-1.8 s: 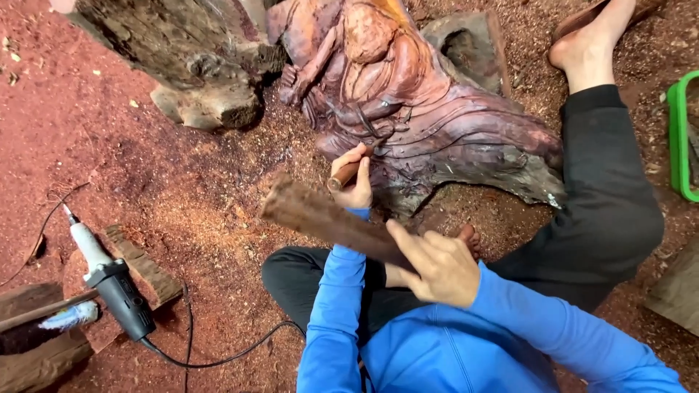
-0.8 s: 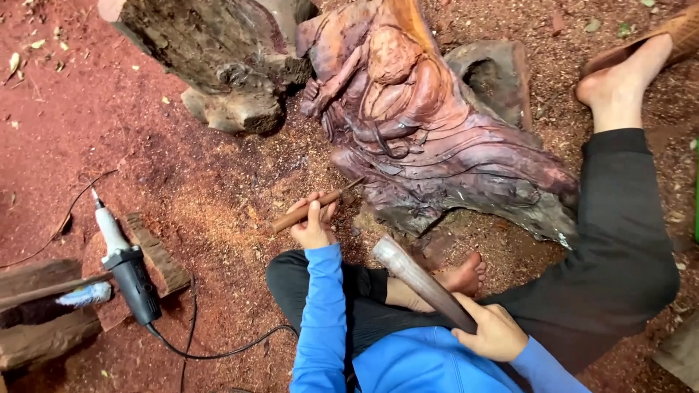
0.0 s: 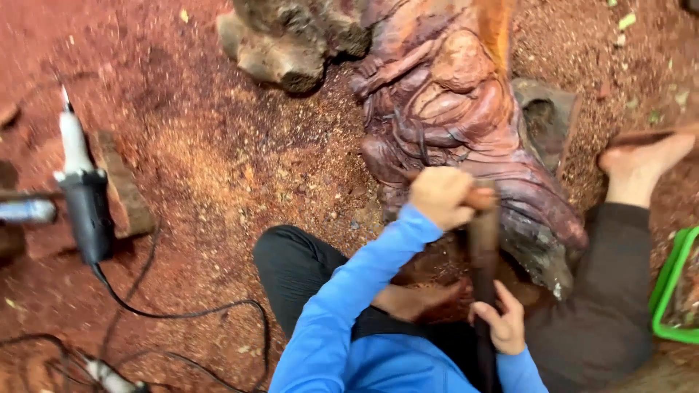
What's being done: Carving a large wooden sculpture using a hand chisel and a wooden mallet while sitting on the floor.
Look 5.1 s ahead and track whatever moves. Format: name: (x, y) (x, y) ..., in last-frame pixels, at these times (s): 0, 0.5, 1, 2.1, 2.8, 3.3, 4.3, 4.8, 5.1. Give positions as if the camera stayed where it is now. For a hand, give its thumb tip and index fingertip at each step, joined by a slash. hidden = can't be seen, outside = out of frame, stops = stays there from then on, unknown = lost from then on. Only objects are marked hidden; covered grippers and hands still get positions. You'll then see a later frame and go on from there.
wooden-handled chisel: (450, 191) (478, 134) (477, 100) (462, 133) (466, 134) (461, 140) (460, 156) (461, 167) (402, 214)
long wooden mallet: (484, 278) (591, 256) (593, 206) (539, 175) (523, 176) (596, 179) (520, 196) (508, 212) (494, 276)
left hand: (469, 195)/(466, 179) (515, 113)/(502, 121) (500, 85)/(490, 89) (497, 112)/(481, 118) (497, 124)/(484, 125) (482, 121)/(471, 131) (473, 135)/(471, 140) (476, 154)/(468, 162) (415, 198)/(406, 204)
right hand: (479, 309)/(478, 282) (557, 312)/(564, 267) (585, 194)/(601, 158) (532, 206)/(560, 155) (525, 222)/(558, 174) (544, 233)/(584, 190) (478, 233)/(509, 231) (472, 247)/(494, 246) (476, 304)/(473, 296)

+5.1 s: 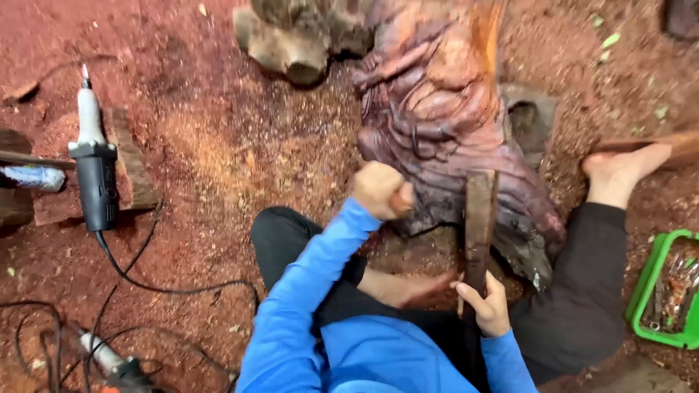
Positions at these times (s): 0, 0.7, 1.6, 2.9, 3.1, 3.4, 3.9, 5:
wooden-handled chisel: (393, 196) (347, 84) (366, 78) (371, 107) (367, 105) (354, 107) (253, 182) (260, 198)
long wooden mallet: (477, 262) (485, 242) (402, 39) (436, 51) (434, 45) (454, 67) (634, 207) (598, 221)
left hand: (405, 181)/(397, 187) (355, 89)/(346, 75) (381, 85)/(379, 75) (387, 98)/(382, 96) (383, 99)/(380, 106) (357, 109)/(352, 97) (261, 185)/(254, 181) (271, 199)/(262, 198)
right hand: (462, 288)/(458, 281) (469, 277)/(465, 258) (437, 60)/(438, 30) (414, 40)/(419, 29) (410, 40)/(411, 31) (452, 71)/(446, 46) (616, 240)/(655, 243) (589, 238)/(612, 238)

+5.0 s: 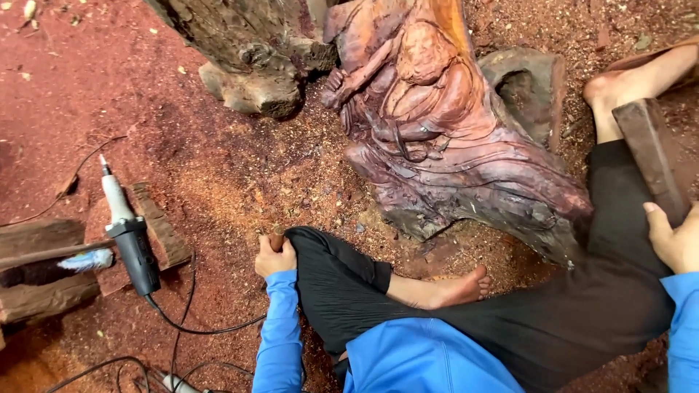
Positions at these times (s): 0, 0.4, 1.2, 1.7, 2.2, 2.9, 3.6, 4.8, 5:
wooden-handled chisel: (275, 242) (276, 242) (274, 242) (272, 243) (273, 242) (277, 242) (468, 218) (469, 176) (471, 178)
long wooden mallet: (662, 180) (669, 183) (664, 187) (662, 189) (664, 190) (658, 187) (674, 235) (559, 202) (533, 204)
left hand: (285, 240)/(277, 241) (284, 240)/(278, 243) (282, 240)/(275, 243) (279, 239)/(272, 242) (280, 239)/(273, 242) (286, 238)/(276, 237) (498, 230)/(488, 224) (503, 174)/(491, 176) (502, 179)/(489, 177)
right hand: (653, 204)/(687, 198) (658, 213)/outside (652, 218)/(690, 228) (652, 220)/(690, 234) (654, 220)/(692, 232) (649, 216)/(684, 230) (601, 295)/(612, 255) (498, 255)/(506, 252) (493, 257)/(500, 257)

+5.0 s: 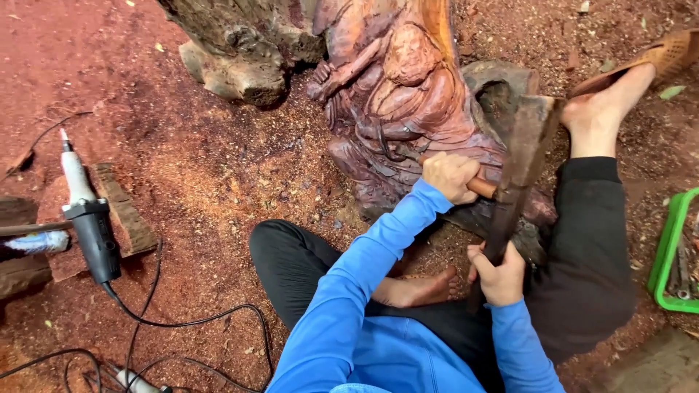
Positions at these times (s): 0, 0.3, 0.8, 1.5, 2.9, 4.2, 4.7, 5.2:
wooden-handled chisel: (453, 175) (449, 172) (461, 168) (451, 145) (460, 154) (452, 130) (372, 238) (325, 222)
long wooden mallet: (511, 202) (501, 202) (501, 206) (524, 197) (541, 191) (574, 167) (664, 161) (632, 170)
left hand: (482, 176)/(471, 175) (479, 173)/(468, 173) (484, 171)/(480, 164) (485, 146)/(467, 136) (497, 154)/(478, 140) (483, 124)/(466, 116) (381, 248)/(383, 238) (321, 218)/(310, 218)
right hand: (471, 253)/(478, 253) (461, 251)/(468, 252) (467, 258)/(474, 252) (506, 244)/(507, 239) (515, 238)/(513, 244) (550, 238)/(552, 225) (643, 210)/(691, 211) (627, 213)/(669, 219)

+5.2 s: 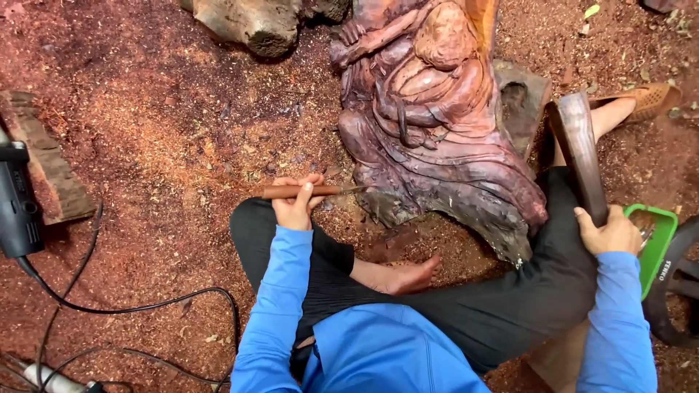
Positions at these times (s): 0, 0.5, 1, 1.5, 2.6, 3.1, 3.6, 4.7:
wooden-handled chisel: (310, 191) (318, 190) (315, 189) (314, 187) (386, 118) (412, 97) (438, 89) (426, 136)
long wooden mallet: (587, 175) (591, 175) (589, 170) (586, 172) (662, 224) (580, 130) (564, 65) (508, 121)
left hand: (307, 186)/(292, 185) (320, 187)/(318, 184) (314, 184)/(312, 182) (314, 183)/(313, 179) (398, 126)/(394, 107) (421, 114)/(416, 73) (438, 113)/(446, 70) (426, 151)/(430, 124)
right hand: (578, 210)/(606, 218) (585, 211)/(608, 220) (585, 210)/(608, 219) (584, 211)/(608, 219) (641, 238)/(647, 219) (563, 194)/(572, 156) (551, 96)/(572, 61) (539, 148)/(555, 123)

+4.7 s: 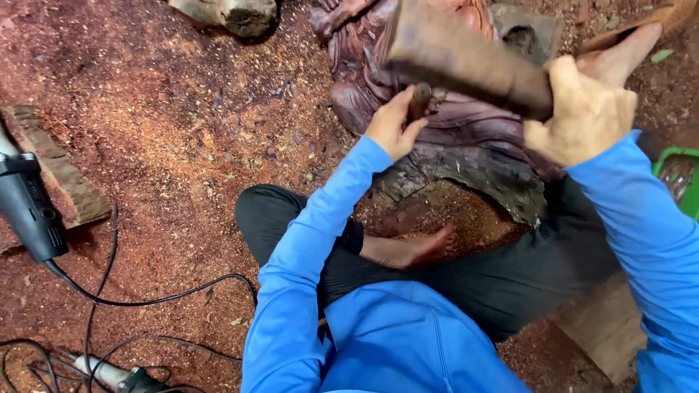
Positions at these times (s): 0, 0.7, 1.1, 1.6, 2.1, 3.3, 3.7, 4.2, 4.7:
wooden-handled chisel: (417, 106) (382, 111) (394, 130) (381, 138) (212, 174) (219, 189) (312, 211) (434, 185) (435, 168)
long wooden mallet: (502, 79) (519, 103) (510, 126) (545, 114) (599, 115) (582, 111) (592, 113) (581, 269) (535, 224)
left hand: (419, 122)/(420, 93) (397, 124)/(398, 111) (409, 135)/(405, 121) (397, 147)/(394, 133) (208, 164)/(198, 166) (229, 185)/(216, 185) (322, 207)/(317, 207) (461, 184)/(454, 184) (456, 152)/(447, 157)
right hand: (540, 105)/(555, 73) (541, 144)/(556, 112) (541, 153)/(552, 116) (582, 142)/(602, 100) (588, 144)/(625, 143) (579, 140)/(611, 140) (584, 146)/(616, 134) (544, 283)/(560, 263) (486, 255)/(510, 232)

